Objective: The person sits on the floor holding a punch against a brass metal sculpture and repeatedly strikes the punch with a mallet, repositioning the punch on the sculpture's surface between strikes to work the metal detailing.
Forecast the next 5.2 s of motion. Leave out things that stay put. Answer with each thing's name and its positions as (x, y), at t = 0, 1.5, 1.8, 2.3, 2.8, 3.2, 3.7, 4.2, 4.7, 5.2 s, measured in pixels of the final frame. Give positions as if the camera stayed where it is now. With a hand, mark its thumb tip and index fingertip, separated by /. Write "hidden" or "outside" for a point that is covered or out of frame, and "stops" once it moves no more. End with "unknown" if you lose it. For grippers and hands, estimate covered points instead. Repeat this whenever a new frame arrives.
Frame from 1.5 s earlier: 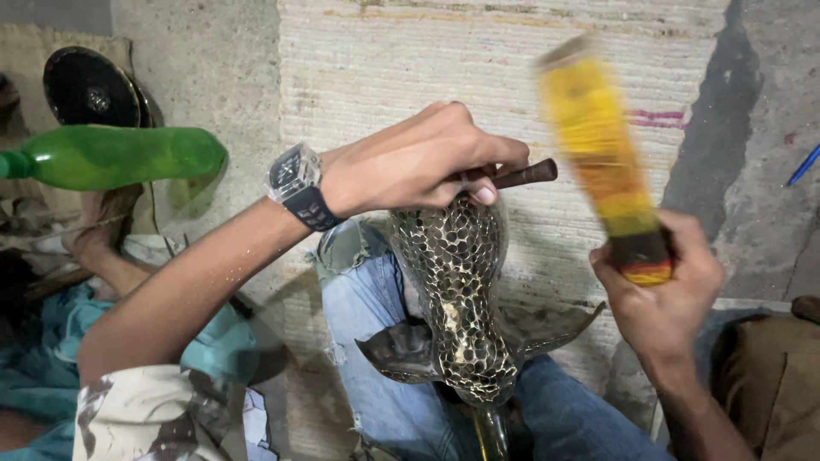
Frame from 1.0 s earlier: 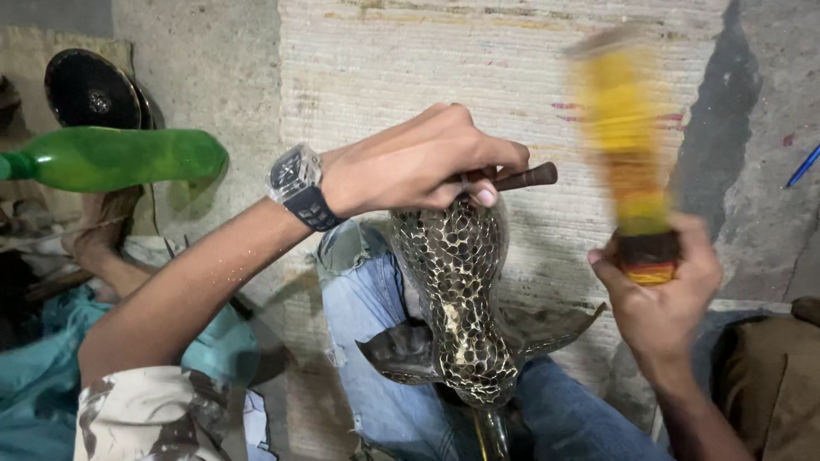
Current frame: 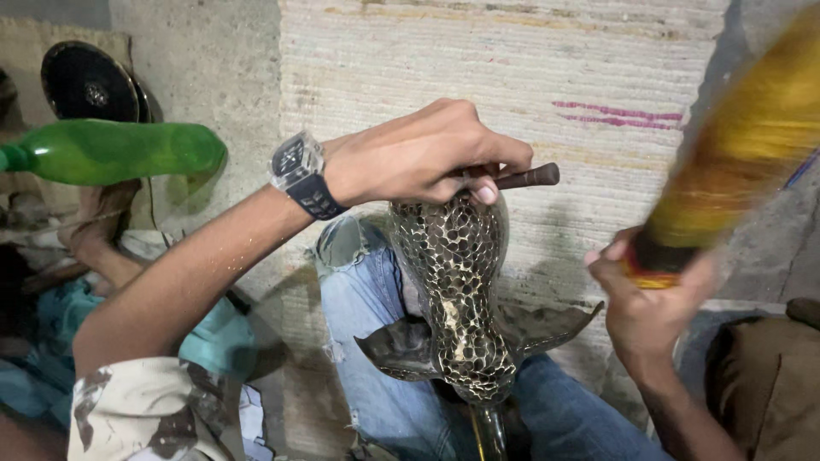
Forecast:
yellow tape-wrapped wooden mallet: (730, 156) (578, 172) (578, 167) (635, 163) (702, 159) (715, 165) (708, 147) (720, 143) (751, 143) (768, 93)
dark metal punch: (511, 179) (508, 183) (506, 183) (510, 185) (510, 189) (508, 191) (444, 75) (305, 189) (410, 198) (434, 221)
left hand: (500, 192)/(503, 173) (500, 194)/(503, 175) (499, 194)/(503, 178) (506, 201)/(511, 177) (496, 195)/(505, 180) (489, 200)/(503, 186) (452, 84)/(470, 61) (317, 187)/(308, 178) (440, 216)/(426, 194) (448, 220)/(449, 210)
right hand: (594, 247)/(632, 234) (583, 261)/(616, 233) (577, 265)/(600, 234) (587, 255)/(634, 236) (583, 253)/(642, 224) (598, 253)/(665, 232) (593, 253)/(653, 223) (611, 261)/(650, 243) (657, 284)/(701, 263) (670, 201)/(707, 155)

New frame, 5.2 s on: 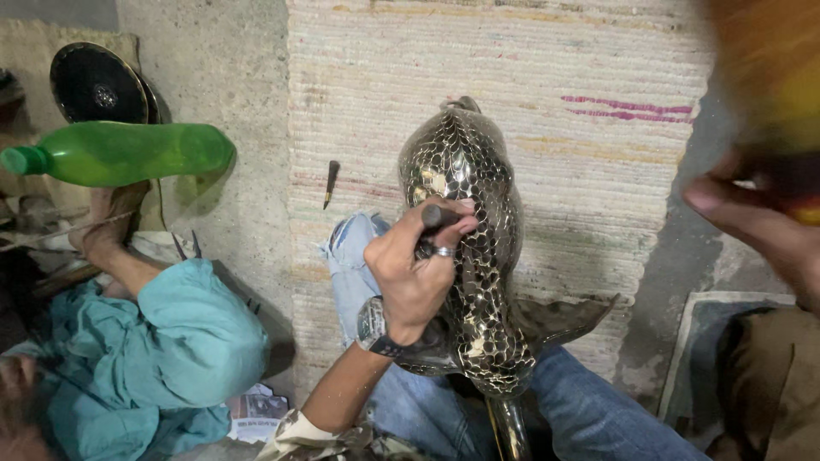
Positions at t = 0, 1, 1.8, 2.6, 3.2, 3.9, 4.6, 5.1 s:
yellow tape-wrapped wooden mallet: (775, 83) (415, 198) (431, 187) (447, 181) (569, 75) (485, 143) (471, 169) (462, 125)
dark metal punch: (442, 218) hidden hidden hidden (433, 193) hidden hidden hidden
left hand: (457, 216)/(457, 207) (447, 239)/(451, 217) (454, 229)/(461, 220) (447, 230)/(451, 220) (441, 222)/(450, 174) (441, 228)/(452, 191) (440, 221)/(450, 195) (452, 216)/(454, 185)
right hand: (678, 194)/(714, 147) (597, 186)/(568, 140) (563, 179)/(524, 127) (601, 177)/(566, 137) (548, 170)/(587, 54) (634, 134)/(581, 70) (611, 157)/(569, 113) (600, 149)/(563, 97)

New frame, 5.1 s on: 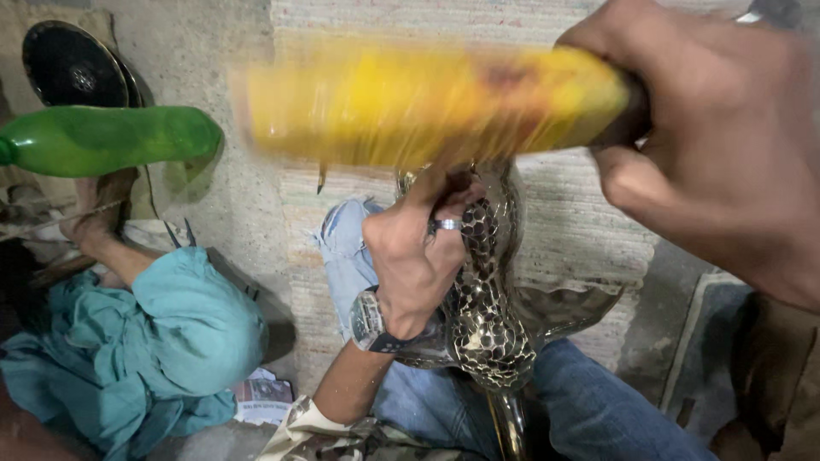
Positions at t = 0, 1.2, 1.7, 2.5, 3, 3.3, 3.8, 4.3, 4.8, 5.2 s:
yellow tape-wrapped wooden mallet: (461, 102) (607, 30) (555, 76) (460, 163) (456, 163) (419, 134) (432, 144) (441, 143) (451, 141) (476, 134)
dark metal punch: hidden (384, 196) (435, 185) hidden hidden hidden hidden hidden (426, 198) (427, 199)
left hand: (452, 199)/(454, 166) (420, 195)/(399, 180) (441, 198)/(448, 173) (432, 221)/(427, 187) (431, 218)/(423, 180) (438, 223)/(427, 186) (436, 202)/(438, 179) (434, 210)/(438, 180) (433, 207)/(432, 176) (435, 202)/(431, 179)
right hand: (610, 125)/(571, 69) (615, 88)/(615, 4) (667, 137)/(674, 39) (626, 165)/(581, 92) (611, 168)/(568, 100) (597, 161)/(571, 96) (602, 160)/(557, 97) (614, 161)/(559, 101) (603, 148)/(567, 89) (637, 169)/(603, 103)

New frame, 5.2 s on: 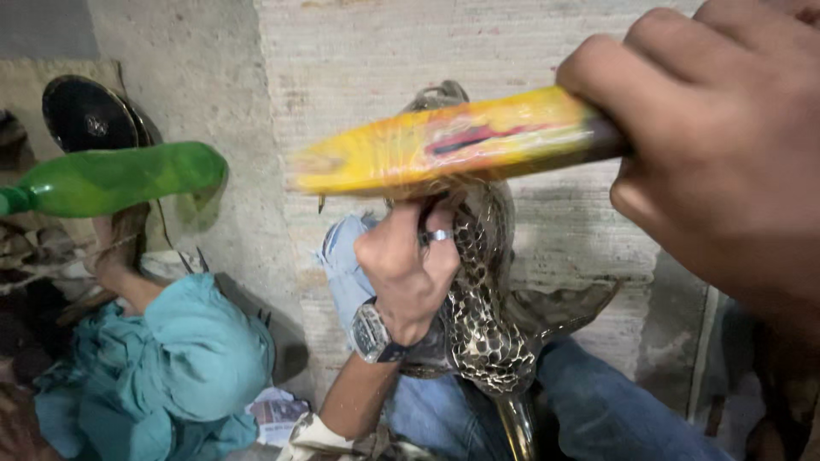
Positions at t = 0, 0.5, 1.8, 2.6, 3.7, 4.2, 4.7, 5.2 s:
yellow tape-wrapped wooden mallet: (468, 141) (520, 102) (462, 170) (436, 139) (481, 165) (454, 160) (465, 133) (473, 145)
dark metal punch: (428, 209) (427, 202) hidden hidden (424, 229) (426, 233) (429, 222) (433, 227)
left hand: (436, 211)/(430, 189) (442, 209)/(443, 189) (429, 232)/(422, 202) (427, 224)/(421, 189) (436, 225)/(432, 205) (438, 236)/(432, 215) (437, 221)/(433, 209) (440, 226)/(438, 207)
right hand: (633, 162)/(590, 100) (607, 167)/(612, 71) (630, 183)/(580, 112) (593, 166)/(545, 82) (648, 160)/(561, 92) (648, 160)/(558, 83) (640, 177)/(588, 93) (652, 168)/(586, 80)

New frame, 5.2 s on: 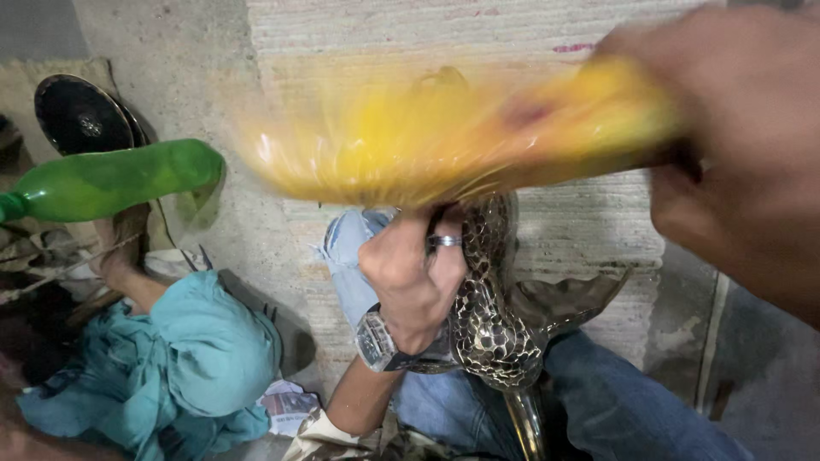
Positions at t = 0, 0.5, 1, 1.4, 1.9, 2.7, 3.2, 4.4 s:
yellow tape-wrapped wooden mallet: (474, 133) (488, 129) (474, 147) (467, 131) (503, 144) (523, 157) (714, 68) (452, 175)
dark metal punch: (436, 218) (429, 219) (431, 226) (433, 225) (435, 224) (438, 226) (427, 200) hidden
left hand: (443, 216)/(440, 197) (440, 216)/(437, 198) (441, 231)/(439, 203) (446, 228)/(438, 218) (445, 225)/(442, 196) (448, 221)/(446, 205) (446, 206)/(431, 177) (451, 236)/(441, 241)
right hand: (660, 151)/(590, 60) (669, 155)/(613, 78) (678, 151)/(588, 78) (640, 137)/(612, 65) (634, 144)/(609, 51) (698, 135)/(613, 77) (638, 203)/(658, 117) (625, 218)/(573, 160)

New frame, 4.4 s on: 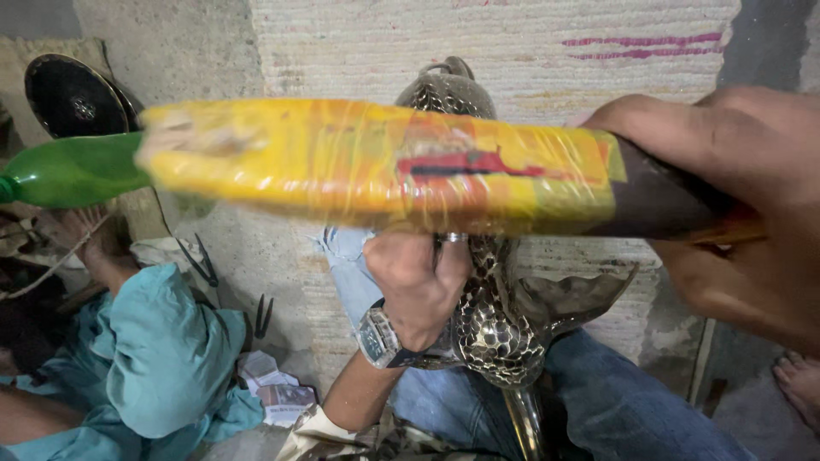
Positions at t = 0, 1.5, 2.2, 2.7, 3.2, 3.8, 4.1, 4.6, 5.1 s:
yellow tape-wrapped wooden mallet: (455, 169) (466, 150) (487, 166) (499, 166) (465, 168) (483, 163) (512, 175) (475, 164) (482, 177)
dark metal punch: hidden hidden (439, 216) (440, 212) (434, 224) (435, 224) (436, 219) (435, 233) (437, 220)
left hand: (451, 230)/(441, 236) (454, 231)/(447, 215) (447, 213)/(445, 202) (452, 211)/(449, 195) (445, 218)/(442, 210) (450, 213)/(441, 217) (447, 214)/(445, 200) (448, 213)/(440, 226) (450, 214)/(443, 201)
right hand: (628, 217)/(578, 157) (646, 221)/(607, 130) (674, 229)/(592, 119) (674, 219)/(594, 144) (675, 217)/(587, 127) (692, 243)/(631, 127) (692, 211)/(621, 127) (681, 234)/(611, 175) (689, 253)/(601, 169)

